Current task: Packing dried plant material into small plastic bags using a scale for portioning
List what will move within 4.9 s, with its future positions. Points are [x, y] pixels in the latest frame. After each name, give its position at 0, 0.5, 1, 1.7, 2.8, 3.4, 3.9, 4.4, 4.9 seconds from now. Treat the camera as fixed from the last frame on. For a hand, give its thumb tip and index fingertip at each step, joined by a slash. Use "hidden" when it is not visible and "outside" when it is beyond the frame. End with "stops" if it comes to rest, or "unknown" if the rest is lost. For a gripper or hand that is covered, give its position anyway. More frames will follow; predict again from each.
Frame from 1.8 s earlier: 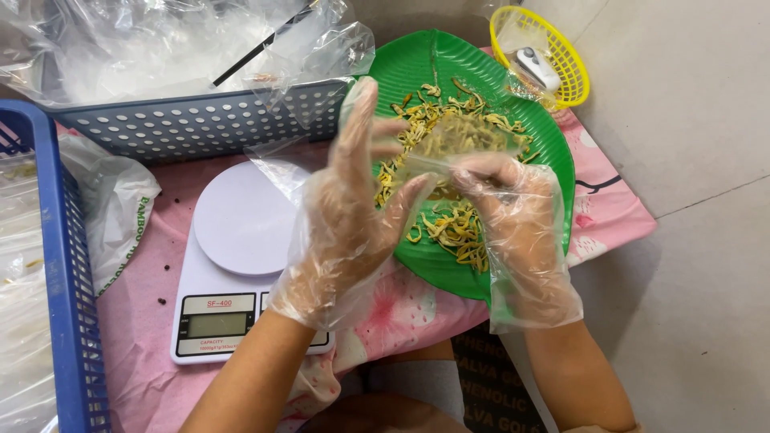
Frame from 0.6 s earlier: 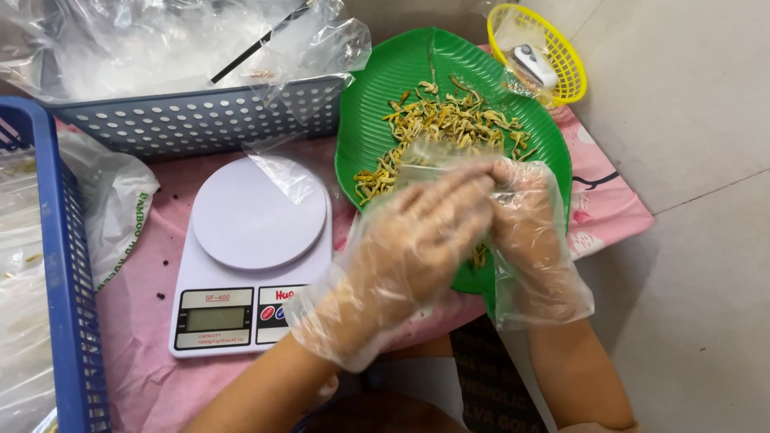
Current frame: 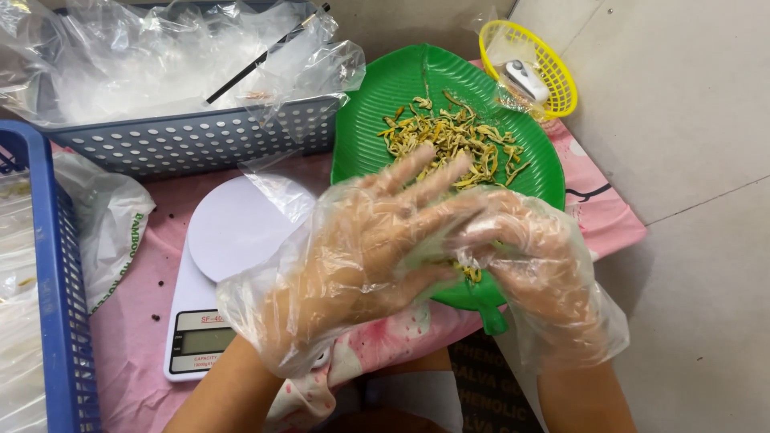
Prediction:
small clear zip bag of dried plant pieces: [455, 247] [458, 254] [446, 279] [438, 242] [431, 231] [417, 240] [420, 241] [411, 233] [410, 222]
left hand: [457, 266]/[480, 198] [430, 260]/[430, 225] [438, 238]/[442, 236] [399, 233]/[413, 242] [408, 241]/[407, 239] [413, 248]/[413, 240] [381, 246]/[378, 249] [368, 242]/[374, 237] [371, 248]/[369, 234]
right hand: [463, 246]/[456, 242] [480, 243]/[474, 245] [461, 252]/[466, 262] [462, 205]/[451, 218] [433, 254]/[432, 192] [418, 248]/[416, 229] [450, 214]/[463, 167] [454, 229]/[473, 195] [421, 248]/[434, 205]

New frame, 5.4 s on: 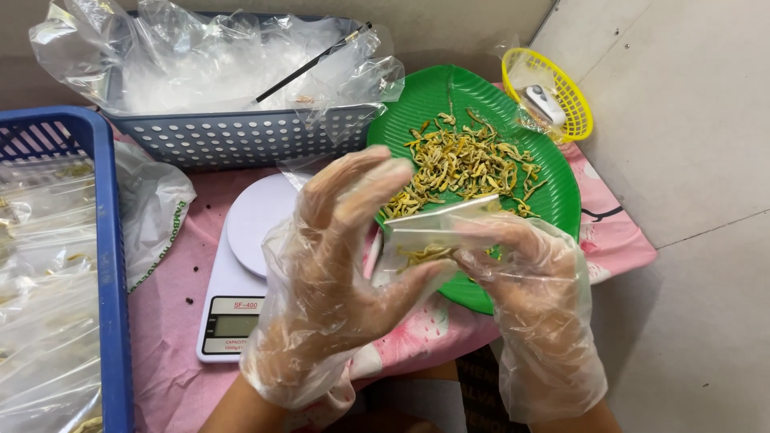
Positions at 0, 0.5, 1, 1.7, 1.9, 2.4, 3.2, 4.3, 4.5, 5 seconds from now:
small clear zip bag of dried plant pieces: [433, 238] [462, 259] [481, 261] [490, 253] [485, 255] [460, 258] [408, 255] [131, 395] outside outside
left hand: [452, 262]/[399, 176] [490, 277]/[482, 216] [471, 265]/[472, 250] [478, 262]/[478, 246] [470, 256]/[470, 248] [447, 248]/[445, 248] [385, 247]/[392, 250] [77, 416]/[91, 431] [8, 415]/outside outside
right hand: [455, 250]/[456, 238] [479, 256]/[482, 256] [476, 269]/[486, 256] [486, 260]/[512, 245] [483, 253]/[507, 242] [468, 229]/[470, 236] [434, 240]/[428, 242] [206, 352]/[239, 342] [79, 399]/[134, 385] outside/[97, 430]

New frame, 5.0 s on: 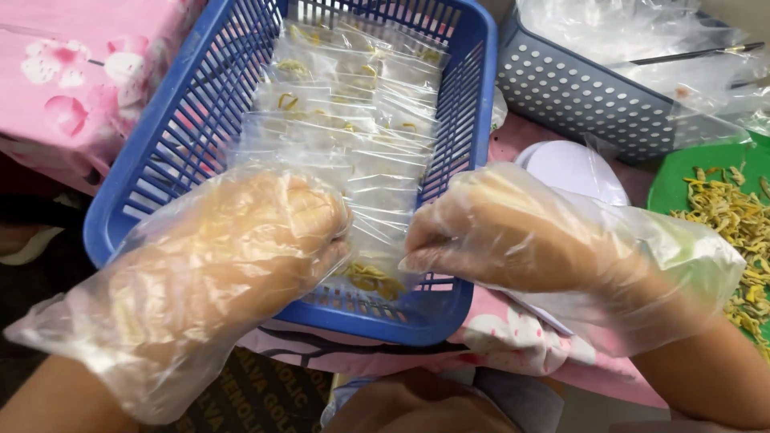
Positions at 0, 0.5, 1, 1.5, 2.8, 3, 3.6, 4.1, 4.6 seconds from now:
small clear zip bag of dried plant pieces: [375, 255] [358, 246] [371, 259] [371, 259] hidden hidden hidden hidden hidden
small clear plastic bag: [605, 165] [605, 165] hidden hidden [712, 214] [744, 250] [728, 269] [762, 311] outside
left hand: [344, 245]/[322, 235] [329, 255]/[295, 246] [375, 216]/[372, 196] [548, 164]/[534, 147] [729, 169]/[727, 156] [748, 199]/[740, 208] [768, 197]/[764, 196] outside outside
right hand: [410, 260]/[416, 263] [394, 249]/[416, 248] [388, 181]/[412, 177] [641, 85]/[549, 105] [765, 169]/[728, 194] outside outside outside outside

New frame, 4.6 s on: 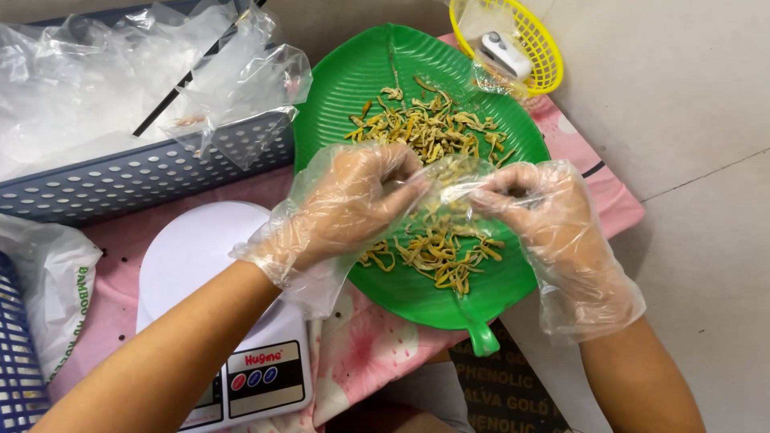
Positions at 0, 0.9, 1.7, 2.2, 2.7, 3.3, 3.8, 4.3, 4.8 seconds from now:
small clear plastic bag: [445, 195] [445, 186] [439, 193] [430, 201] [409, 211] [432, 184] [416, 204] [399, 211] [426, 207]
left hand: [420, 181]/[412, 195] [445, 192]/[427, 205] [423, 189]/[416, 206] [419, 178]/[407, 204] [409, 162]/[395, 196] [391, 189]/[390, 199] [388, 180]/[392, 196] [363, 177]/[355, 199] [417, 210]/[379, 144]
right hand: [468, 196]/[474, 198] [453, 182]/[458, 185] [455, 217]/[468, 187] [442, 207]/[455, 189] [427, 203]/[436, 199] [471, 133]/[474, 171] [449, 183]/[439, 181] [478, 167]/[444, 175] [446, 174]/[436, 198]

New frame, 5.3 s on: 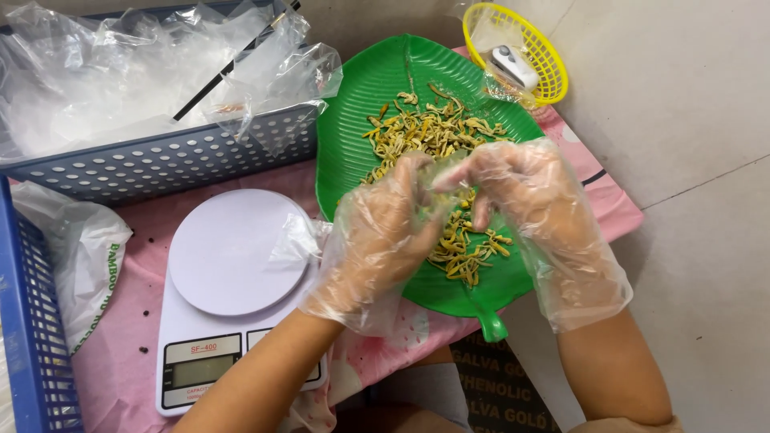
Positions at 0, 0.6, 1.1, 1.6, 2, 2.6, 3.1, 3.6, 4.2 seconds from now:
small clear plastic bag: [436, 186] [419, 182] [409, 177] [421, 185] [425, 188] [420, 192] [411, 197] stops
pinch of dried plant strips: hidden [442, 231] [443, 187] [449, 162] [441, 173] [432, 174] [413, 189] [412, 195] [410, 196]
left hand: [439, 203]/[426, 160] [433, 212]/[423, 158] [425, 216]/[423, 159] [426, 223]/[429, 164] [433, 227]/[432, 165] [433, 219]/[428, 169] [428, 203]/[435, 178] [435, 208]/[437, 185] [434, 212]/[435, 186]
right hand: [474, 150]/[448, 185] [431, 237]/[444, 225] [450, 183]/[449, 182] [464, 157]/[457, 156] [455, 179]/[456, 159] [437, 182]/[445, 173] [433, 191]/[428, 181] [447, 162]/[437, 146] [462, 148]/[472, 132]

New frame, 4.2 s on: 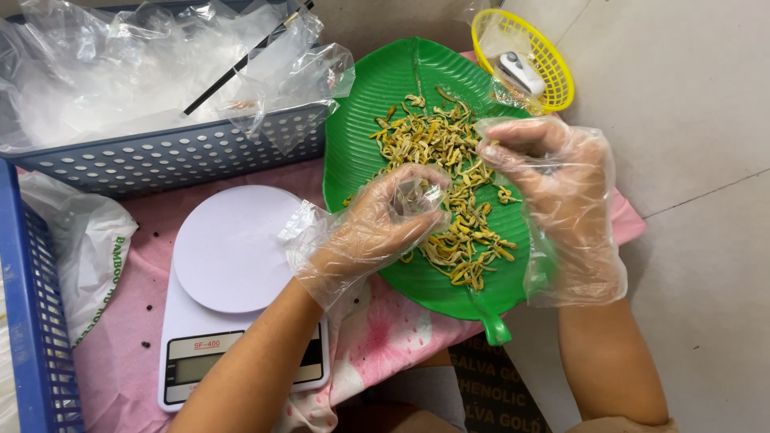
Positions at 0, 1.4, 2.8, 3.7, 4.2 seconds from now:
left hand: [444, 215]/[446, 190] [444, 216]/[450, 189] [436, 218]/[445, 193] [438, 218]/[433, 207] [441, 216]/[435, 212]
right hand: [475, 152]/[485, 137] [464, 213]/[443, 203] [465, 186]/[466, 173] [434, 185]/[441, 175] [417, 189]/[448, 186]

